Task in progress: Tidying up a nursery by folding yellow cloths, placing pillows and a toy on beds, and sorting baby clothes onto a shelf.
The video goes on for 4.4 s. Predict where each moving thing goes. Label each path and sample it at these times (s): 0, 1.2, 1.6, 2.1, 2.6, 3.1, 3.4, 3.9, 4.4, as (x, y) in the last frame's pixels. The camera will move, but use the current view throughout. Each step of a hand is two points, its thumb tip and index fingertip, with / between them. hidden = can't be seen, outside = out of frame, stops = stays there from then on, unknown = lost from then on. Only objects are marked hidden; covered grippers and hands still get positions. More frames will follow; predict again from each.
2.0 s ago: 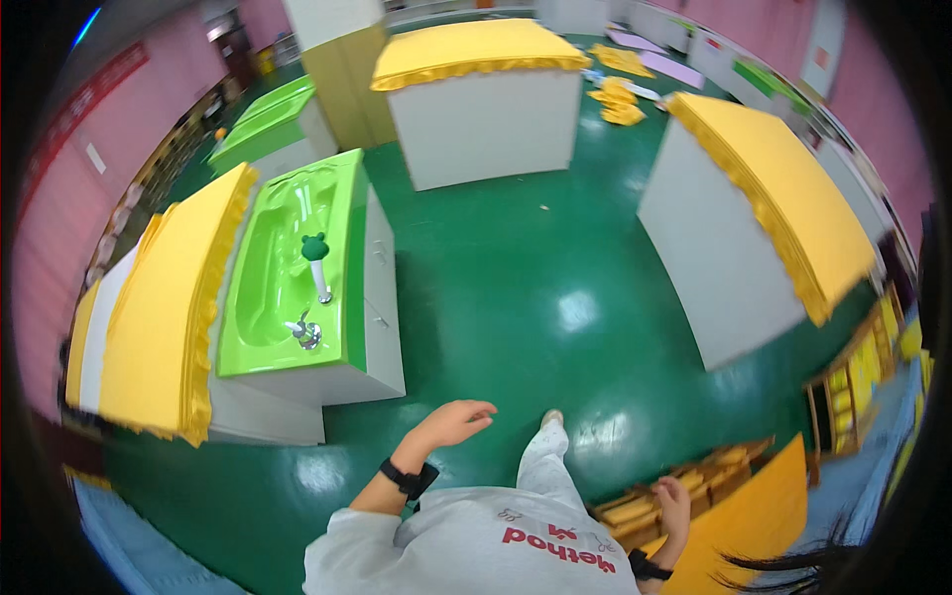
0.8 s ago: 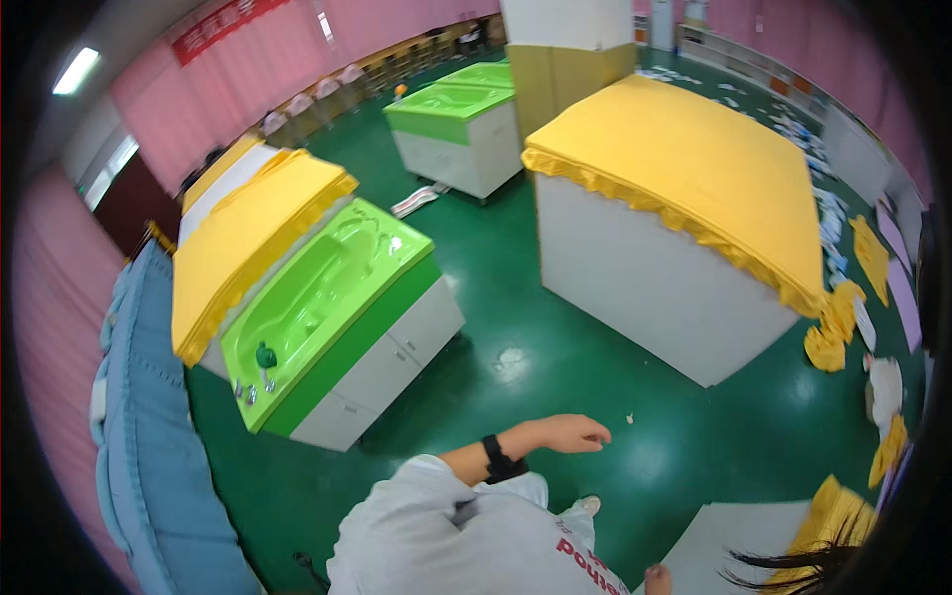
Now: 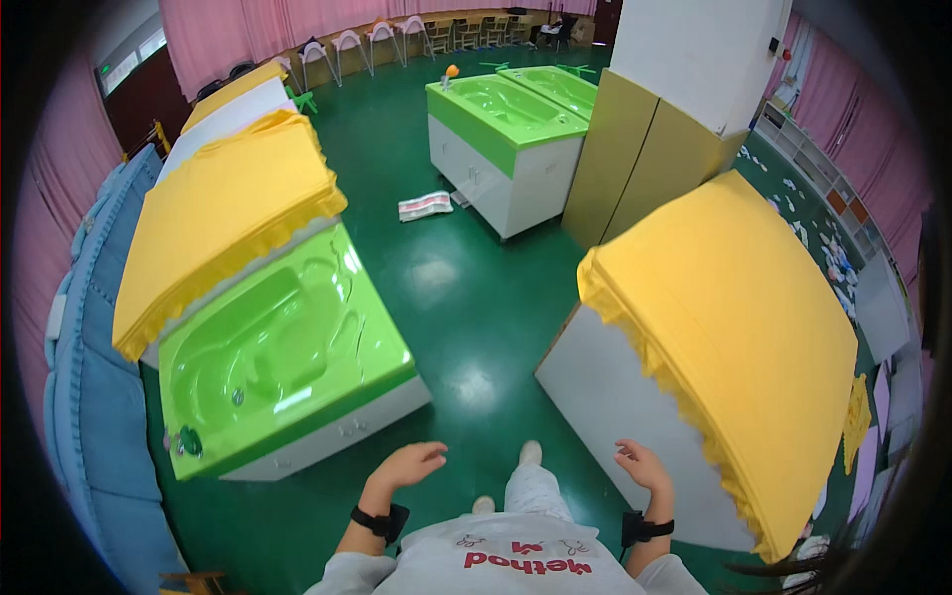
yellow ruffled cover: (223, 216) (223, 216) (239, 215) (232, 207) (258, 175) (270, 174) (270, 173) (253, 165) (246, 171)
left hand: (444, 462)/(444, 451) (348, 160)/(341, 158) (317, 159)/(309, 162) (296, 152)/(298, 156) (307, 157)/(301, 162) (310, 111)/(311, 116) (303, 125)/(303, 127) (307, 121)/(305, 132) (307, 131)/(306, 136)
right hand: (616, 458)/(618, 446) (419, 135)/(418, 136) (334, 111)/(330, 111) (283, 125)/(282, 125) (307, 112)/(305, 117) (301, 123)/(300, 127) (303, 133)/(304, 136) (295, 108)/(291, 111) (282, 118)/(275, 120)

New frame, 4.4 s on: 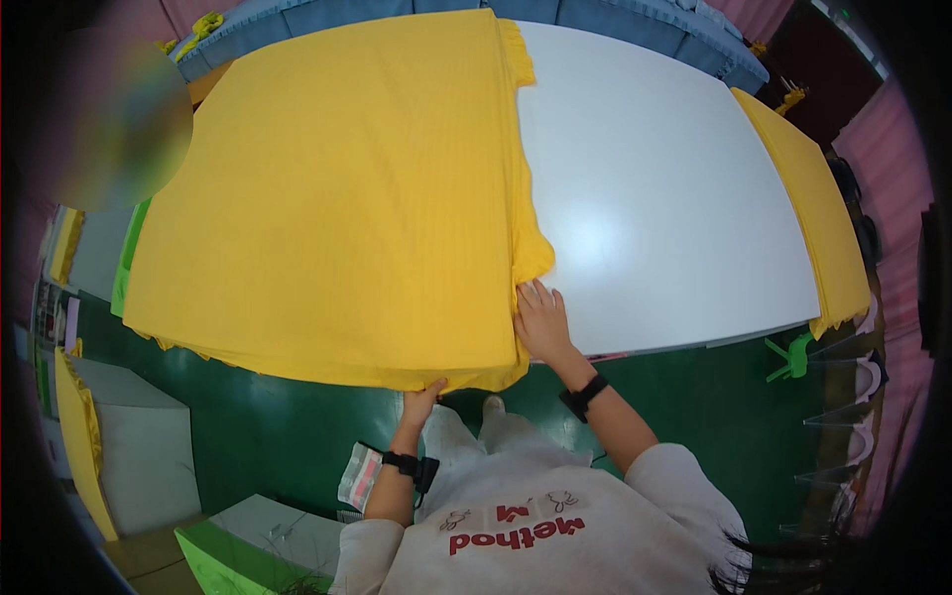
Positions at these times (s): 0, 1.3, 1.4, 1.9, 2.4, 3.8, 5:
yellow ruffled cover: (342, 208) (343, 236) (339, 236) (353, 248) stops
grey and pink striped towel: (360, 476) (360, 476) (360, 476) (360, 476) (360, 476) (358, 478) (287, 531)
brown and white striped fabric bag: (357, 519) (357, 519) (357, 519) (357, 519) (357, 519) (355, 515) (272, 541)
left hand: (442, 380)/(437, 372) (298, 349)/(304, 338) (282, 343)/(288, 329) (291, 372)/(294, 353) (355, 410)/(363, 416) (372, 512)/(362, 518) (295, 537)/(287, 533)
right hand: (521, 314)/(521, 291) (433, 353)/(430, 352) (431, 363)/(427, 362) (425, 375)/(436, 401) (441, 418)/(447, 426) (374, 446)/(375, 439) (296, 527)/(294, 527)

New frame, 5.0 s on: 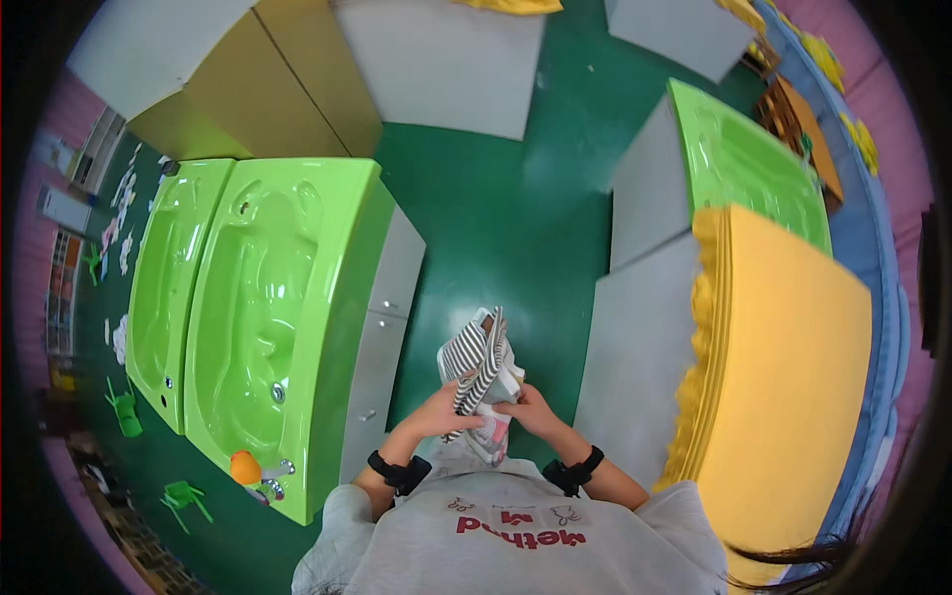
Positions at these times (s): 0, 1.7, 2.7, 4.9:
grey and pink striped towel: (498, 409) (683, 2) outside outside
brown and white striped fabric bag: (474, 357) outside outside outside
left hand: (479, 411)/(479, 377) outside/(596, 3) outside outside
right hand: (494, 408)/(488, 391) (697, 45)/(696, 46) outside outside

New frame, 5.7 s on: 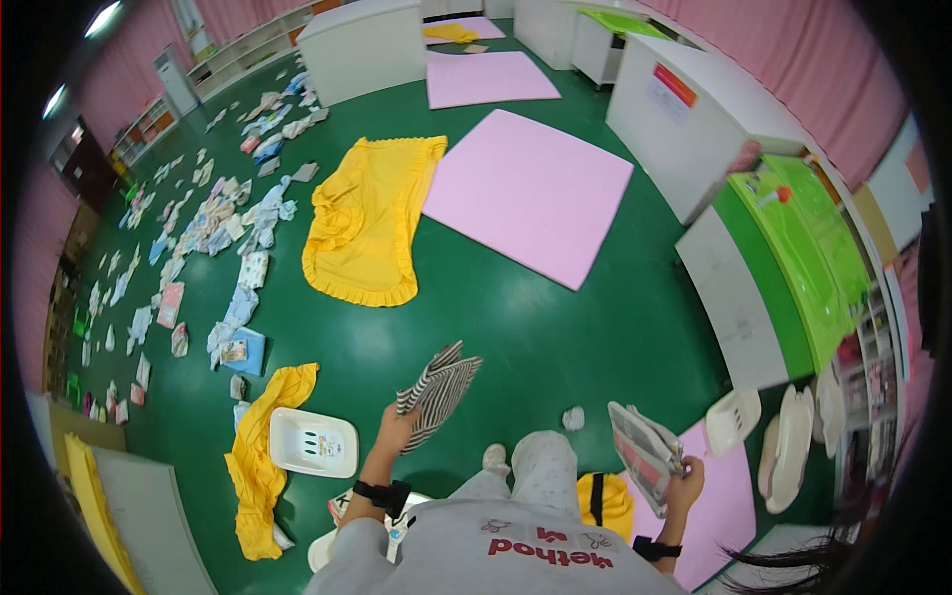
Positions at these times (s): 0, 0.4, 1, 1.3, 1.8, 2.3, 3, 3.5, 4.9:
grey and pink striped towel: (644, 454) (613, 310) (502, 189) (427, 173) (322, 155) (308, 142) (259, 92) (250, 90) (231, 69)
brown and white striped fabric bag: (436, 393) (418, 352) (377, 278) (323, 300) (240, 311) (202, 214) (196, 188) (191, 143) (195, 113)
left hand: (418, 407)/(420, 398) (405, 346)/(402, 342) (353, 263)/(353, 265) (308, 285)/(308, 289) (227, 297)/(227, 306) (186, 200)/(188, 203) (187, 176)/(187, 179) (182, 133)/(183, 136) (191, 104)/(191, 106)
right hand: (678, 473)/(682, 466) (630, 292)/(629, 281) (522, 168)/(521, 161) (431, 152)/(428, 151) (331, 134)/(337, 136) (306, 135)/(314, 130) (266, 78)/(268, 74) (256, 77)/(258, 73) (236, 61)/(238, 61)

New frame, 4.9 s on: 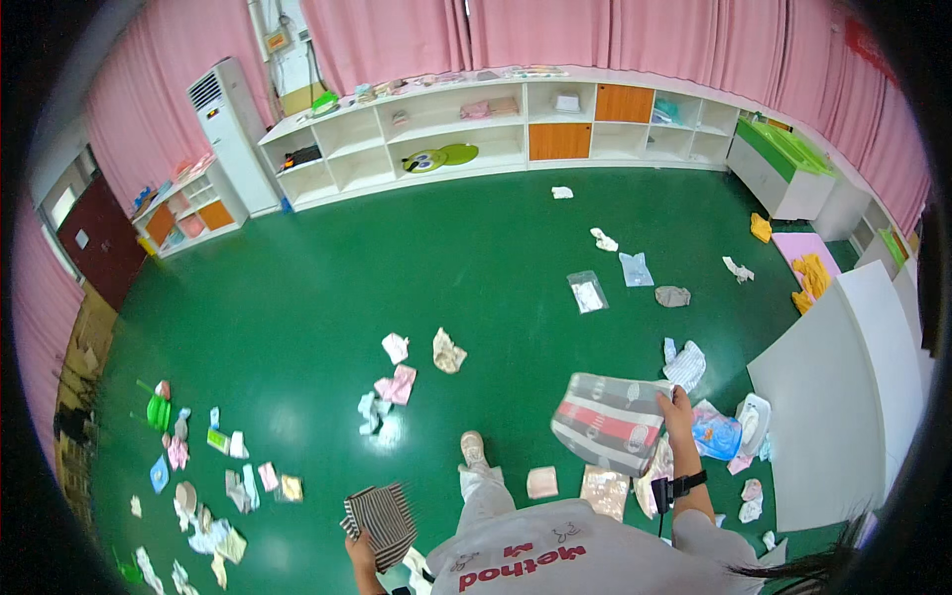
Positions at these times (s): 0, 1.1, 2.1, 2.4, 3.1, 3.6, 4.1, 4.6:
grey and pink striped towel: (610, 421) (553, 171) (535, 75) (525, 67) (539, 65) (532, 80) (533, 81) (529, 74)
brown and white striped fabric bag: (379, 522) (411, 221) (450, 79) (470, 81) stops
left hand: (365, 529)/(362, 524) (408, 191)/(408, 194) (463, 67)/(458, 65) (495, 69)/(489, 65) (519, 73)/(519, 75) (508, 76)/(503, 78) stops
right hand: (659, 399)/(661, 393) (572, 155)/(575, 155) (547, 58)/(552, 60) (544, 43)/(545, 46) (554, 54)/(551, 56) (557, 76)/(559, 77) (556, 76)/(558, 75) (535, 68)/(533, 63)

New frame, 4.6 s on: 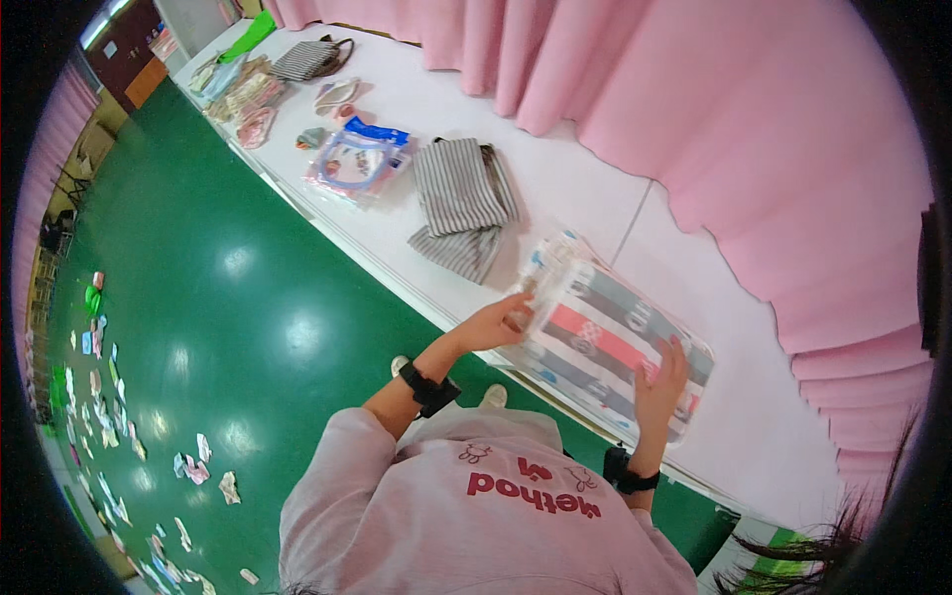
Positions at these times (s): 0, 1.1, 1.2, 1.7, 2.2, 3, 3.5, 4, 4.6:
brown and white striped fabric bag: (461, 184) (406, 95) (322, 81) (210, 124) (258, 56) (298, 58) hidden hidden hidden
left hand: (518, 337)/(529, 298) (218, 181)/(230, 154) (214, 160)/(225, 109) (187, 128)/(205, 113) (220, 93)/(236, 83) (168, 199)/(174, 197) (145, 349)/(150, 350) (197, 469)/(204, 472) (237, 530)/(239, 527)
right hand: (643, 368)/(667, 341) (429, 103)/(450, 84) (332, 95)/(357, 72) (233, 115)/(261, 104) (266, 47)/(283, 40) (300, 50)/(307, 42) (164, 237)/(161, 243) (147, 366)/(149, 366) (193, 474)/(195, 474)

